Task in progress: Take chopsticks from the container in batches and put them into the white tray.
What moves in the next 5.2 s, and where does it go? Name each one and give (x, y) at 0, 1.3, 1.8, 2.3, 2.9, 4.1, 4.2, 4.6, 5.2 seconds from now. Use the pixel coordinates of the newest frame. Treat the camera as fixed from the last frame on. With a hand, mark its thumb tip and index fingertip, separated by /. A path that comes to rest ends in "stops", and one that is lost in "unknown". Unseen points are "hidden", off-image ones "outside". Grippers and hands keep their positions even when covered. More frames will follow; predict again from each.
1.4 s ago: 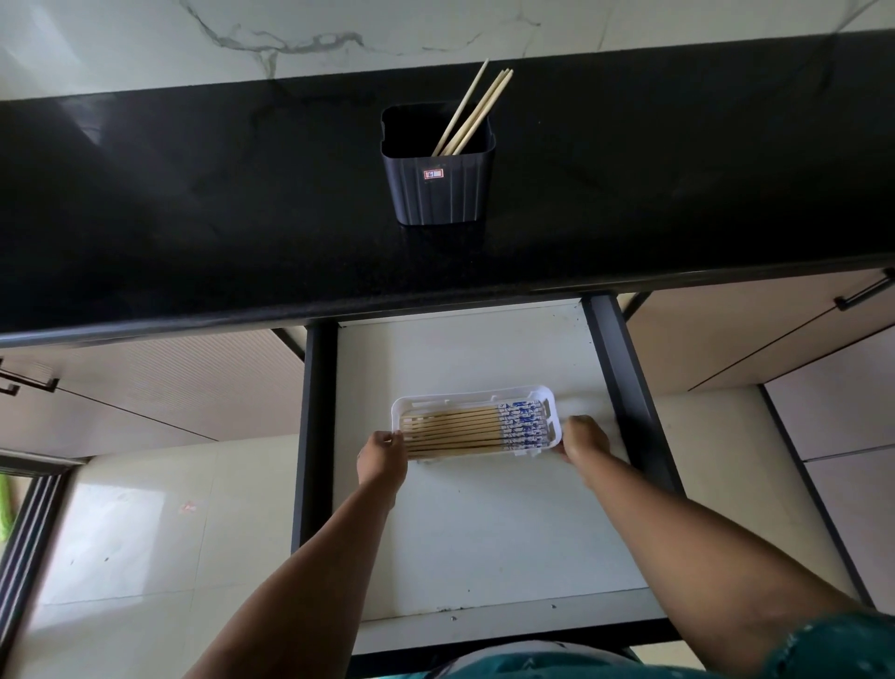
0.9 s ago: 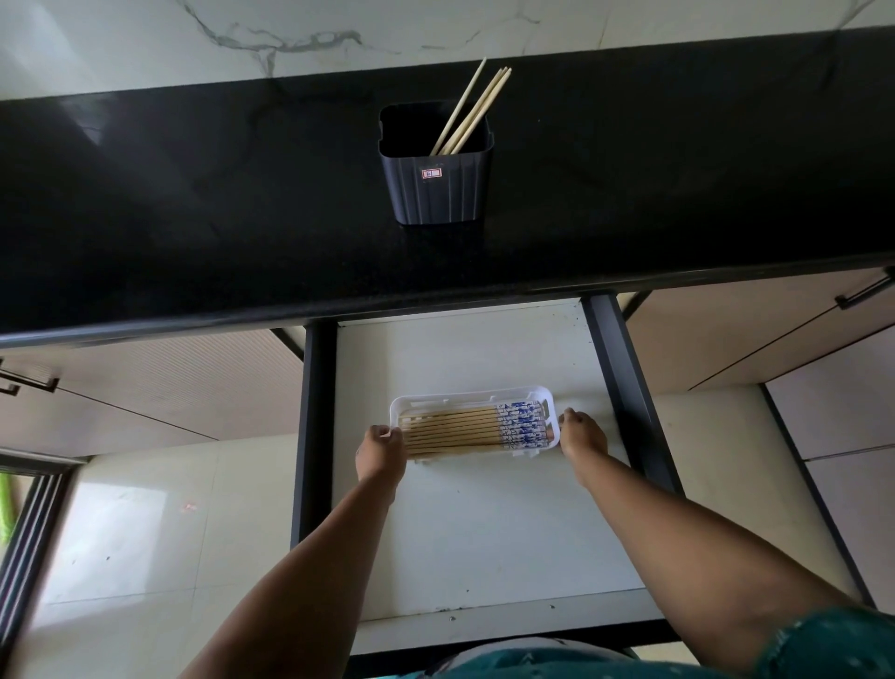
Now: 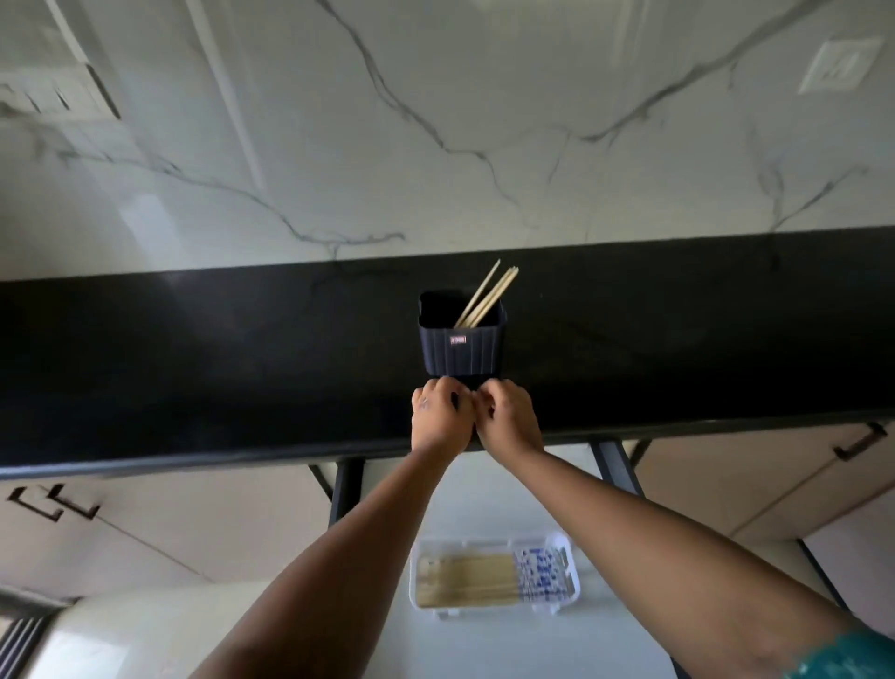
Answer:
bunch of wooden chopsticks: (488, 301) (479, 257) (435, 328) (466, 501) (495, 571) (483, 566) (483, 567) (486, 569) hidden
left hand: (460, 387)/(459, 390) (488, 281)/(459, 259) unknown
right hand: (475, 388)/(480, 398) (477, 229)/(483, 238) (495, 358)/(491, 303) (543, 541)/(537, 525) (560, 596)/(562, 576) (535, 563)/(519, 544) (514, 569)/(514, 564) (500, 576)/(516, 581) (570, 554)/(563, 556)

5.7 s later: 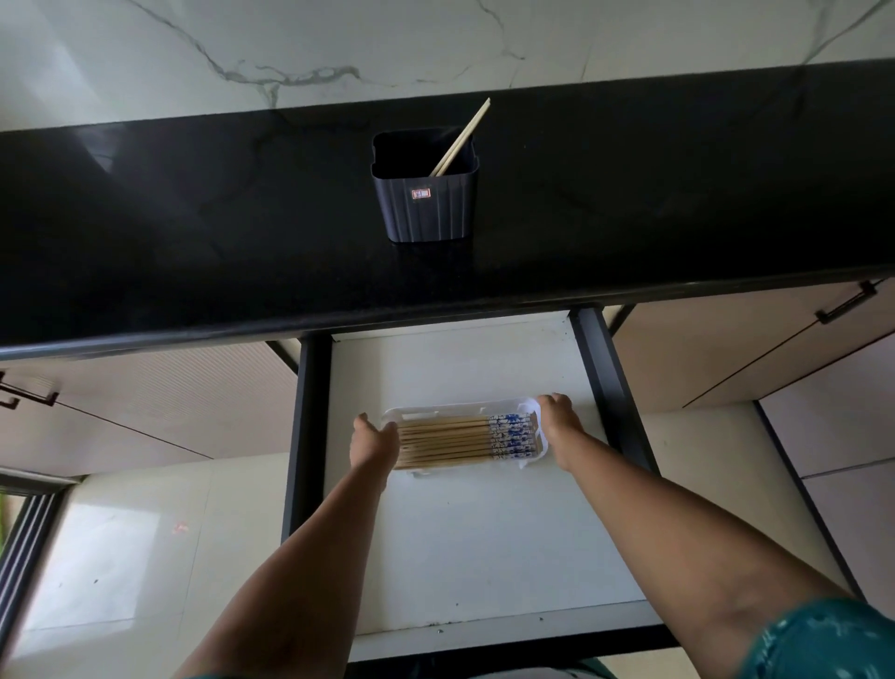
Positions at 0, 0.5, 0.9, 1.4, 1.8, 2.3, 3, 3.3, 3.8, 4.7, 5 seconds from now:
pair of wooden chopsticks: (459, 143) (459, 143) (459, 143) (450, 152) (445, 105) (373, 147) (453, 422) (454, 427) (457, 431) hidden hidden
left hand: (388, 426)/(364, 416) (438, 315)/(431, 319) (424, 129)/(403, 123) (417, 127)/(379, 117) (407, 133)/(369, 109) unknown
right hand: (540, 404)/(535, 406) (454, 314)/(469, 304) (438, 152)/(446, 153) (439, 114)/(465, 111) (431, 32)/(433, 48) (419, 184)/(396, 140) (502, 437)/(509, 431) (505, 428)/(491, 415) (487, 438)/(485, 424) (545, 406)/(529, 419) (548, 409)/(548, 415)

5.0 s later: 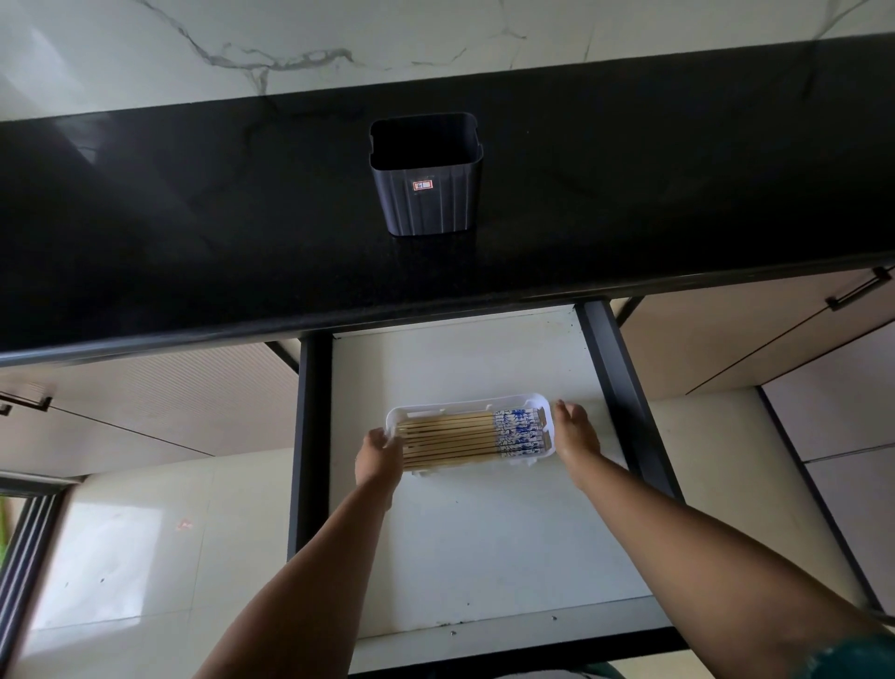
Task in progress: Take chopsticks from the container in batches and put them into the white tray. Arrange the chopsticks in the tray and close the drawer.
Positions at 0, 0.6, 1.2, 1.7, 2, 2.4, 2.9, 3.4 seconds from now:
kitchen drawer with black rim: (480, 491) (480, 491) (480, 491) (480, 491) (480, 491) (480, 491) (480, 491) (479, 465)
left hand: (398, 441)/(387, 435) (456, 466)/(440, 429) (464, 474)/(429, 419) (463, 468)/(428, 420) (445, 482)/(414, 441) (444, 552)/(410, 503) outside (428, 672)/(400, 603)
right hand: (557, 406)/(557, 411) (492, 461)/(500, 439) (480, 468)/(499, 413) (511, 453)/(522, 415) (549, 480)/(552, 440) (550, 539)/(557, 499) outside/(550, 673) (497, 664)/(533, 592)

